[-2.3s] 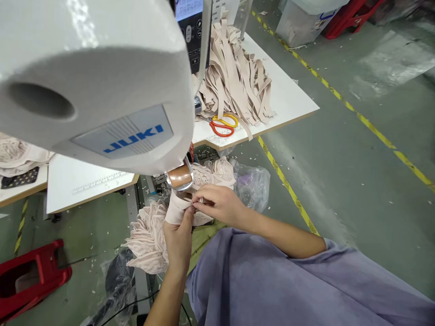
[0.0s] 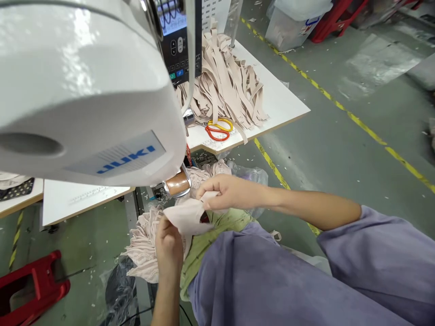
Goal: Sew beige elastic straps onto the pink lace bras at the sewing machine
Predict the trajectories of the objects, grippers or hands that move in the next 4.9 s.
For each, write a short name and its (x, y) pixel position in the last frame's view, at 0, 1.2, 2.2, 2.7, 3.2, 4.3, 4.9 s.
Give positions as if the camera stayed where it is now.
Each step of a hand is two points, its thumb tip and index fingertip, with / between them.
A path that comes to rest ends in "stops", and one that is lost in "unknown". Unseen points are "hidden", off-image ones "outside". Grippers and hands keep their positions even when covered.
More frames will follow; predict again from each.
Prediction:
pink lace bra with strap: (188, 215) (174, 191) (180, 190) (190, 185) (201, 180) (212, 189) (192, 209)
left hand: (174, 229)/(180, 207) (187, 207)/(181, 183) (183, 204)/(179, 184) (185, 199)/(174, 180) (183, 200)/(170, 181) (219, 240)/(221, 216) (187, 207)/(192, 220)
right hand: (202, 209)/(199, 209) (185, 177)/(183, 179) (178, 160)/(171, 148) unknown

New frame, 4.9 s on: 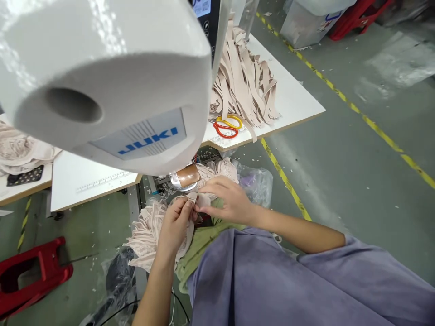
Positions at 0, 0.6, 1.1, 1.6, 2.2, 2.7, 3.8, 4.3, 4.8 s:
pink lace bra with strap: (197, 203) (200, 197) (188, 209) (189, 210) (185, 208) (189, 207) (211, 226) (187, 190) (196, 189)
red and yellow scissors: (224, 125) (224, 125) (233, 143) (218, 210) (217, 214) (230, 197) (228, 122) stops
left hand: (193, 200)/(197, 213) (195, 196)/(193, 212) (184, 200)/(189, 205) (188, 204)/(192, 212) (181, 204)/(183, 215) (176, 203)/(178, 215) unknown
right hand: (200, 205)/(197, 192) (210, 177)/(205, 177) (235, 149)/(235, 144) (221, 215)/(214, 203) (221, 223)/(210, 207) (226, 199)/(220, 191) (212, 194)/(208, 206) (189, 152)/(186, 152) (182, 149)/(177, 147)

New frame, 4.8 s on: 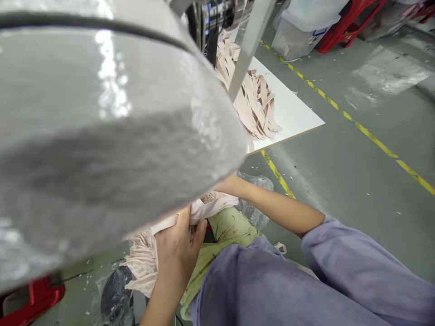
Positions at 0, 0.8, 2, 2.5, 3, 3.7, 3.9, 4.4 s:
pink lace bra with strap: (198, 208) (220, 201) (255, 241) hidden (233, 206) (233, 198) stops
pink lace bra: hidden hidden hidden hidden hidden (161, 275) (194, 269) (252, 219)
left hand: (201, 223)/(189, 200) (202, 226)/(171, 203) (212, 233)/(186, 209) unknown
right hand: (184, 170)/(179, 168) (195, 165)/(194, 164) (205, 190)/(202, 184) (284, 262)/(259, 243) unknown

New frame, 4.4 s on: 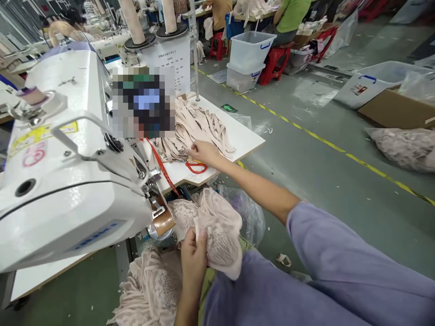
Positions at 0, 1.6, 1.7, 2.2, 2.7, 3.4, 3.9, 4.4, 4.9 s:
pink lace bra: (217, 234) (176, 248) (176, 249) (176, 247) (177, 244) (174, 247) (175, 247) (174, 247) (171, 247)
beige elastic strap: (190, 145) hidden hidden hidden hidden (155, 225) (159, 222) (159, 224) hidden
left hand: (202, 230)/(203, 239) (165, 239)/(169, 225) (162, 236)/(166, 223) (162, 234)/(166, 223) (163, 234)/(166, 223) (162, 242)/(165, 233) (164, 240)/(165, 229) (159, 238)/(161, 227) (155, 235)/(157, 224)
right hand: (189, 154)/(194, 155) (158, 204)/(156, 206) (159, 203)/(158, 205) (158, 202)/(161, 203) (159, 202)/(162, 201) (156, 201)/(156, 200) (160, 199)/(161, 199) (158, 201)/(159, 201) (158, 199)/(156, 199)

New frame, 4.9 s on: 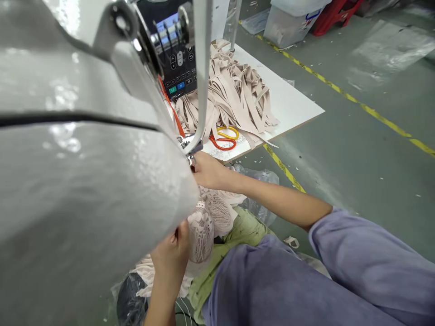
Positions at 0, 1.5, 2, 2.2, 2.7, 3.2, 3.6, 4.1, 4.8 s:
pink lace bra: (200, 231) (204, 231) (207, 236) (219, 244) (338, 237) (236, 220) (226, 236) (225, 243) (223, 249)
beige elastic strap: hidden (183, 196) (184, 199) (191, 208) (293, 178) (295, 163) (225, 226) (222, 235) (211, 244)
left hand: (180, 216)/(181, 203) (181, 210)/(182, 200) (180, 212)/(170, 205) (202, 220)/(199, 219) (295, 256)/(285, 257) (181, 236)/(173, 232) (207, 239)/(209, 228) (214, 243)/(215, 244) (208, 251)/(212, 250)
right hand: (182, 175)/(180, 174) (184, 171)/(182, 170) (186, 169)/(185, 169) (192, 174)/(195, 175) (293, 147)/(294, 146) (338, 116)/(350, 124) (235, 233)/(233, 227) (222, 243)/(219, 242) (226, 260)/(225, 266)

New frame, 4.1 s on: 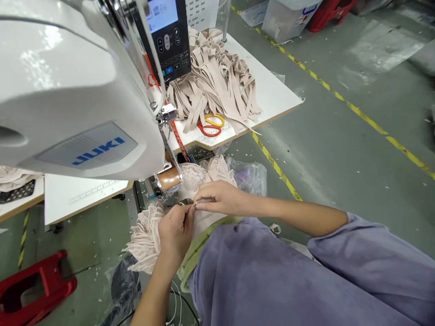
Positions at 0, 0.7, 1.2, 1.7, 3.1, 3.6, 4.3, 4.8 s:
pink lace bra: (200, 208) (198, 211) (212, 177) (200, 202) (194, 205) (193, 206) (184, 196) (185, 196)
beige elastic strap: (198, 202) (188, 208) (187, 209) (186, 211) (190, 192) (188, 194) (167, 178) (172, 177)
right hand: (197, 206)/(196, 208) (198, 218)/(198, 224) (190, 210)/(191, 207) (191, 212)/(193, 215) (192, 197)/(188, 203) (186, 197)/(185, 200) (170, 177)/(170, 178) (180, 182)/(175, 164)

